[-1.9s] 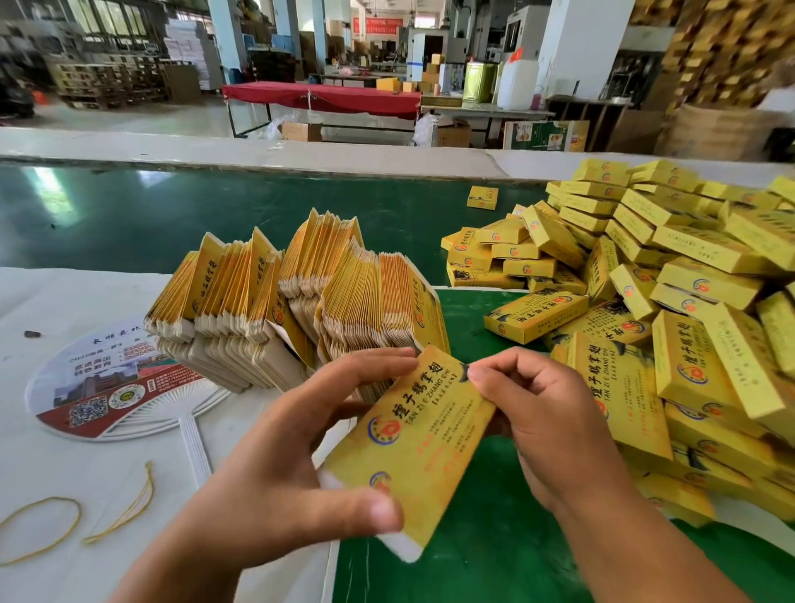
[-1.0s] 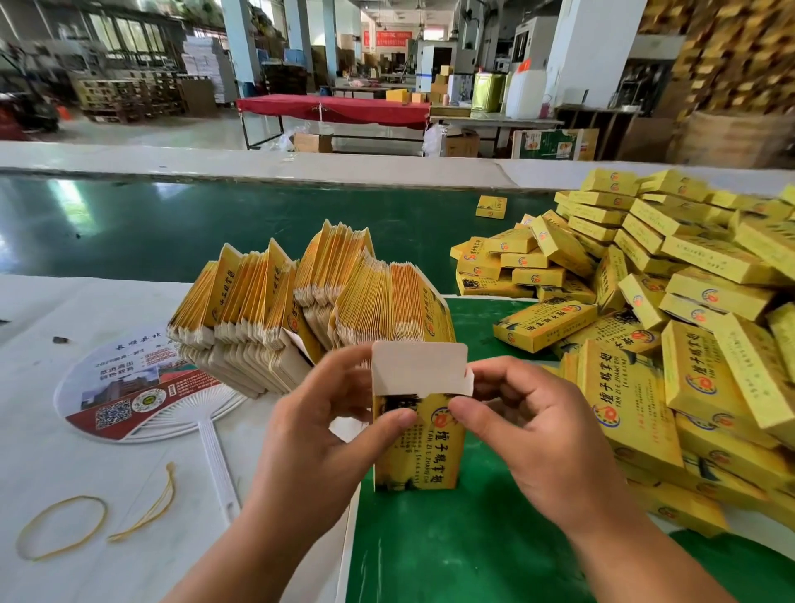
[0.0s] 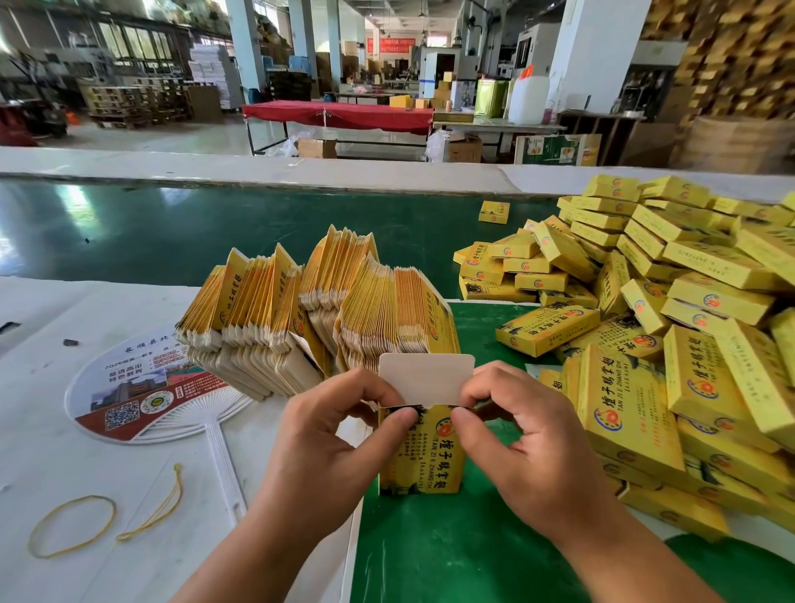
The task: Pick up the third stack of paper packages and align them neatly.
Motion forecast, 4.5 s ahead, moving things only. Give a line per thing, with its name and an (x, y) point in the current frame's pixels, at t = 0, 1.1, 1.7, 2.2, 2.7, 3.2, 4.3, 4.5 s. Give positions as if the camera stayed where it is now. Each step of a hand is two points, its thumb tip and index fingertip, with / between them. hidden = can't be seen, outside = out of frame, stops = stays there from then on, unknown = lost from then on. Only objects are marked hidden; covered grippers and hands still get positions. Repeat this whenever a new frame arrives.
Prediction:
yellow printed paper box: (422, 438) (426, 438) (426, 443) (434, 434) (433, 435) (411, 424) (404, 395) (394, 393)
left hand: (410, 412)/(401, 414) (394, 402)/(397, 397) (419, 409)/(394, 366) (457, 494)/(430, 402) (462, 490)/(430, 401) (443, 454)/(427, 403) (375, 392)/(396, 417) (381, 393)/(383, 405)
right hand: (454, 409)/(457, 413) (464, 402)/(448, 393) (455, 397)/(458, 398) (450, 396)/(450, 403) (449, 400)/(441, 403) (435, 414)/(419, 363) (389, 511)/(398, 405) (411, 437)/(393, 397)

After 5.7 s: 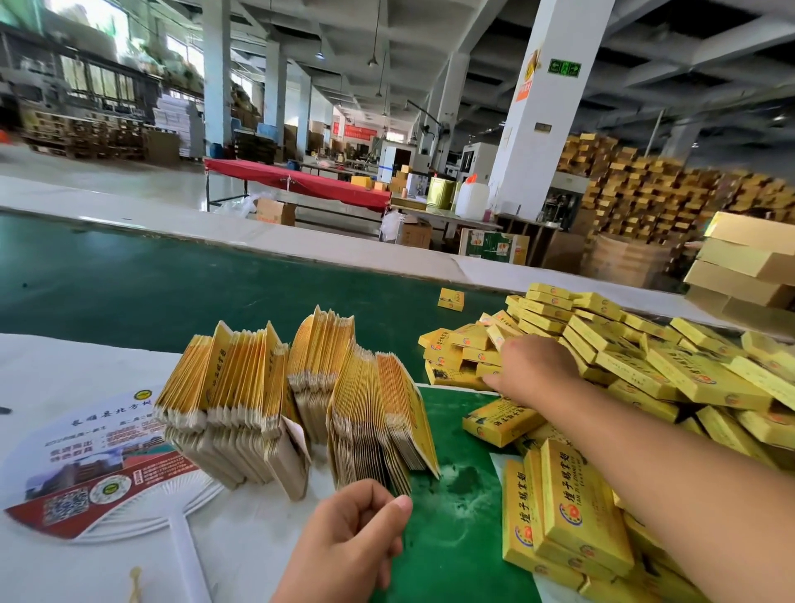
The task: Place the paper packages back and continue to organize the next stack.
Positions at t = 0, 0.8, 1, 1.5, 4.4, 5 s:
yellow printed paper box: (507, 338) (529, 368) stops
yellow printed paper box: hidden (444, 398) (436, 384) (445, 401) (403, 522) (399, 510)
left hand: (406, 497)/(395, 528) (401, 495)/(391, 530) (403, 499)/(393, 534) (399, 496)/(389, 532) (434, 513)/(423, 503) (388, 489)/(412, 493)
right hand: (482, 372)/(513, 369) (454, 394)/(476, 408) (446, 390)/(473, 407) (458, 397)/(483, 421) (445, 573)/(417, 470) (425, 534)/(421, 475)

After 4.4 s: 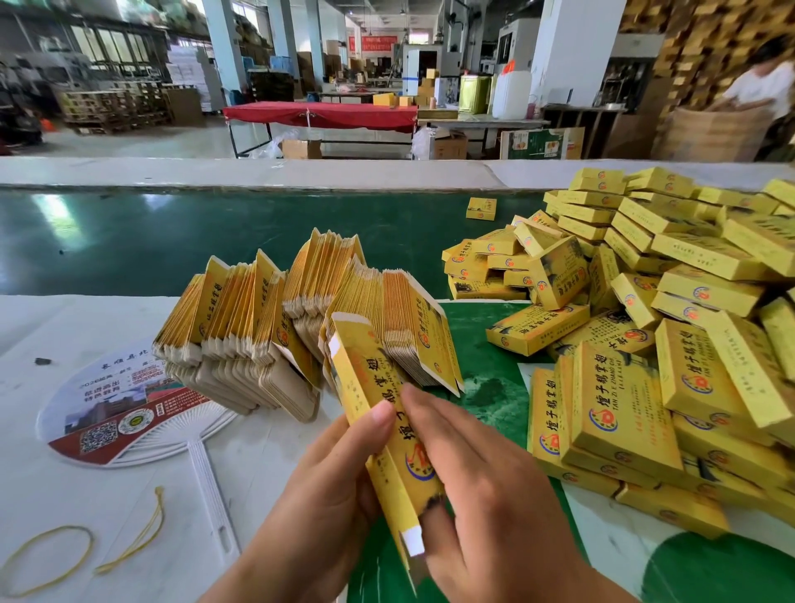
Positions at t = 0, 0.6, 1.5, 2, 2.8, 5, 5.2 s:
yellow printed paper box: (385, 435) (386, 423) (381, 434) (391, 435) (423, 477) (389, 491) (412, 484)
left hand: (397, 424)/(422, 415) (373, 403)/(409, 406) (342, 400)/(390, 417) (392, 399)/(403, 414) (395, 408)/(411, 422) unknown
right hand: (432, 485)/(402, 381) (408, 446)/(409, 386) (417, 437)/(419, 366) (417, 441)/(392, 431) (451, 409)/(475, 470) (427, 456)/(429, 449) (442, 430)/(447, 444)

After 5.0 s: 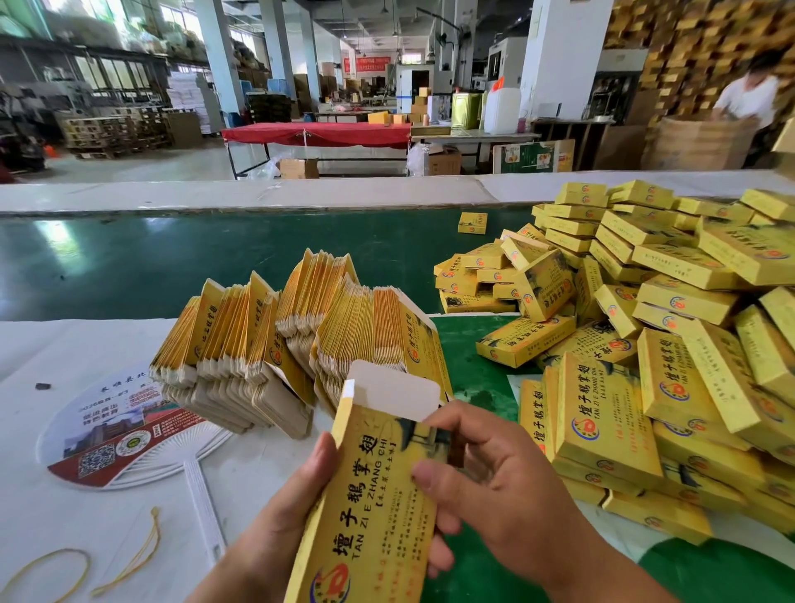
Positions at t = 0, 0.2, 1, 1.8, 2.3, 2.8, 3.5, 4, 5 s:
yellow printed paper box: (373, 504) (395, 497) (418, 525) (405, 515) (401, 519) (401, 523) (395, 527) (402, 530) (398, 484)
right hand: (409, 469)/(412, 462) (423, 443)/(430, 457) (419, 448)/(437, 473) (419, 445)/(417, 394) (421, 445)/(410, 418) (423, 442)/(408, 427) (416, 457)/(407, 442) (420, 437)/(420, 453) (428, 431)/(437, 444)

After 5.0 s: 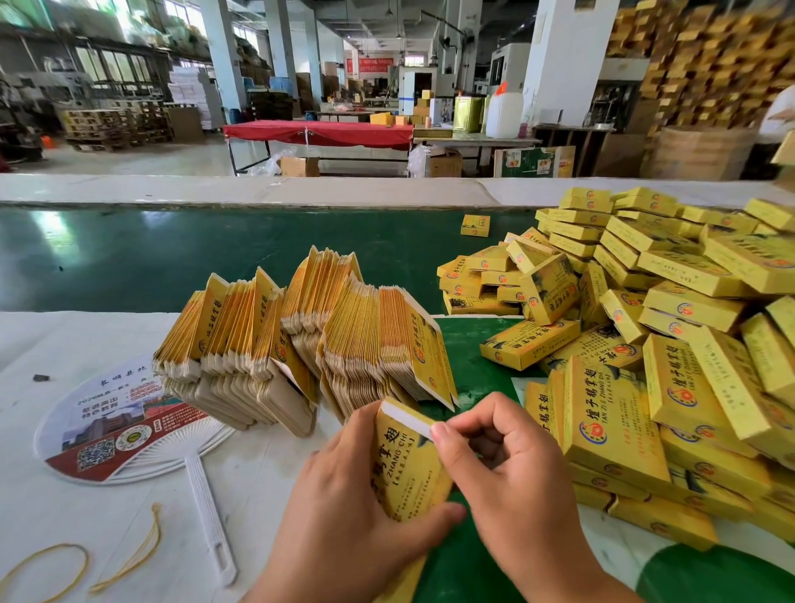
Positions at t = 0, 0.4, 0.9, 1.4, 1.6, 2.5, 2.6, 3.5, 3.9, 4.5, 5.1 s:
yellow printed paper box: (407, 485) (404, 463) (415, 453) (392, 451) (397, 452) (391, 464) (405, 467) (419, 476) (412, 476) (417, 485) (414, 479)
left hand: (477, 522)/(414, 414) (438, 508)/(389, 402) (444, 509)/(401, 398) (434, 483)/(378, 391) (442, 491)/(388, 386) (408, 466)/(405, 423) (423, 465)/(419, 415) (428, 466)/(412, 458) (412, 451)/(402, 458) (412, 450)/(408, 465) (394, 447)/(395, 410)
right hand: (439, 431)/(447, 445) (426, 437)/(439, 442) (450, 418)/(448, 432) (411, 447)/(400, 393) (414, 448)/(404, 396) (449, 427)/(415, 432) (447, 445)/(424, 416) (445, 431)/(438, 404) (436, 445)/(436, 417) (434, 439)/(458, 471) (433, 443)/(425, 402)

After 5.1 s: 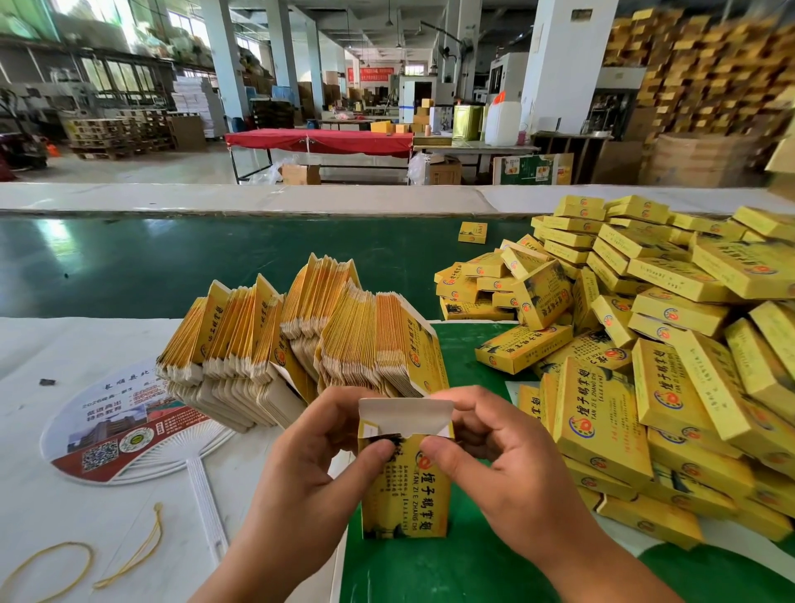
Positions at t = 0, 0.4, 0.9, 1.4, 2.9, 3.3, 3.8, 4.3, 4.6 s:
yellow printed paper box: (406, 476) (406, 478) (407, 480) (404, 445) (403, 452) (386, 448) (405, 470) (411, 469) (410, 465)
left hand: (388, 446)/(389, 410) (384, 451)/(388, 428) (389, 441)/(385, 418) (447, 494)/(395, 393) (434, 493)/(399, 373) (432, 479)/(378, 353) (383, 425)/(399, 426) (390, 423)/(415, 427) (399, 431)/(403, 422)
right hand: (424, 442)/(417, 402) (426, 454)/(420, 422) (426, 439)/(420, 421) (426, 426)/(434, 427) (424, 435)/(408, 413) (402, 443)/(386, 396) (415, 447)/(403, 415) (423, 451)/(410, 432) (426, 439)/(420, 401)

